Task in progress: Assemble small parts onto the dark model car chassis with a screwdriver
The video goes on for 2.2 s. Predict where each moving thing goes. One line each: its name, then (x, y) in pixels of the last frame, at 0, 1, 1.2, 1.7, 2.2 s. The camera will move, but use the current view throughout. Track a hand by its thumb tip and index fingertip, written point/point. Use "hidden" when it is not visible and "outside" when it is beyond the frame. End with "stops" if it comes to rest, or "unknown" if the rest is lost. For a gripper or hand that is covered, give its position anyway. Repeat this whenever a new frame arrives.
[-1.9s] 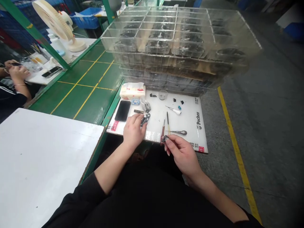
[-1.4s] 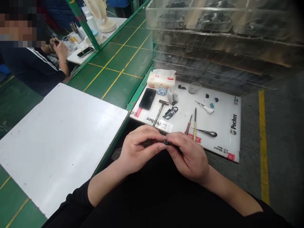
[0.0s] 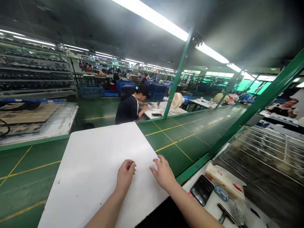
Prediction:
small black car part: (167, 183) (136, 141) stops
left hand: (137, 161)/(135, 163) (139, 138)/(138, 140) (138, 138)/(137, 139) stops
right hand: (152, 167)/(152, 161) (144, 150)/(146, 147) (146, 149)/(148, 147) (150, 136)/(153, 134) (147, 137)/(150, 136)

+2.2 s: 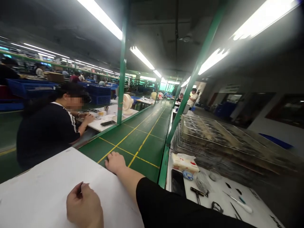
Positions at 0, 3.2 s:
left hand: (85, 185)/(84, 185) (85, 199)/(88, 200)

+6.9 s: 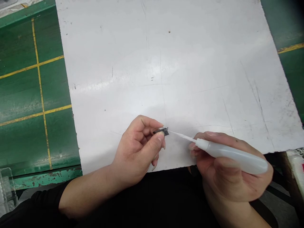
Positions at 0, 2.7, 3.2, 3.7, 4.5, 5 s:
small black car part: (161, 131) (162, 130) (156, 127) (167, 180) hidden hidden
translucent glue squeeze bottle: hidden (231, 155) (232, 129) (220, 128) (217, 128) (215, 130)
left hand: (163, 132)/(160, 130) (163, 130)/(161, 129) (159, 126)/(155, 124) (166, 180)/(168, 171) unknown

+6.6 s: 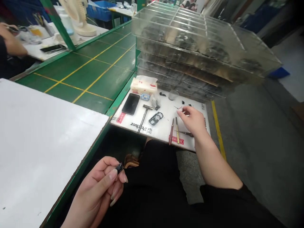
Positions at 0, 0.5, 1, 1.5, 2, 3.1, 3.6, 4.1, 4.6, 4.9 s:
small black car part: (118, 168) (128, 159) (138, 150) (146, 143) (150, 144) (147, 136) (146, 141) (145, 144) stops
translucent glue squeeze bottle: (181, 111) (167, 109) stops
white-handled screwdriver: hidden hidden (185, 112) (190, 118) stops
right hand: (178, 112)/(178, 112) (171, 110)/(173, 108) (184, 116)/(185, 113) (188, 120)/(188, 119) (183, 108)/(184, 108) (157, 136)/(158, 139) (150, 139)/(150, 145) (148, 140)/(150, 149) (149, 143)/(151, 150) (148, 143)/(150, 149)

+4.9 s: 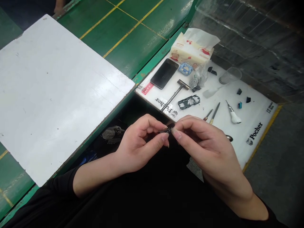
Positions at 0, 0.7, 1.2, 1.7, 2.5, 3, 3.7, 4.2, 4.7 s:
small black car part: (169, 130) (165, 129) (162, 129) (160, 130) (158, 130) (158, 131) (157, 134) (160, 136) (165, 137)
left hand: (172, 134)/(164, 133) (165, 132)/(160, 130) (162, 135)/(159, 130) (161, 136)/(161, 130) (160, 135)/(158, 131) (160, 136)/(158, 132) (160, 139)/(156, 134) (161, 135)/(158, 135) (165, 137)/(161, 136)
right hand: (173, 130)/(173, 137) (173, 130)/(172, 137) (172, 130)/(169, 139) (170, 130)/(169, 139) (169, 130)/(166, 137) (167, 131)/(166, 139) (166, 135)/(165, 142) (168, 139)/(169, 144) (171, 137)/(171, 143)

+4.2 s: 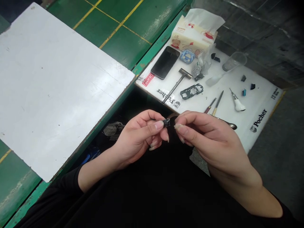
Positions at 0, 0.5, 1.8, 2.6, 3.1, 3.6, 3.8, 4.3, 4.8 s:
small black car part: (166, 123) (171, 125) (171, 128) (173, 130) stops
left hand: (167, 122)/(163, 123) (171, 124)/(166, 125) (173, 126)/(168, 129) (175, 127)/(169, 130) stops
right hand: (174, 126)/(175, 132) (177, 124)/(177, 130) (178, 129)/(177, 135) (179, 130)/(179, 136) (180, 131)/(180, 136) (180, 130)/(179, 136) stops

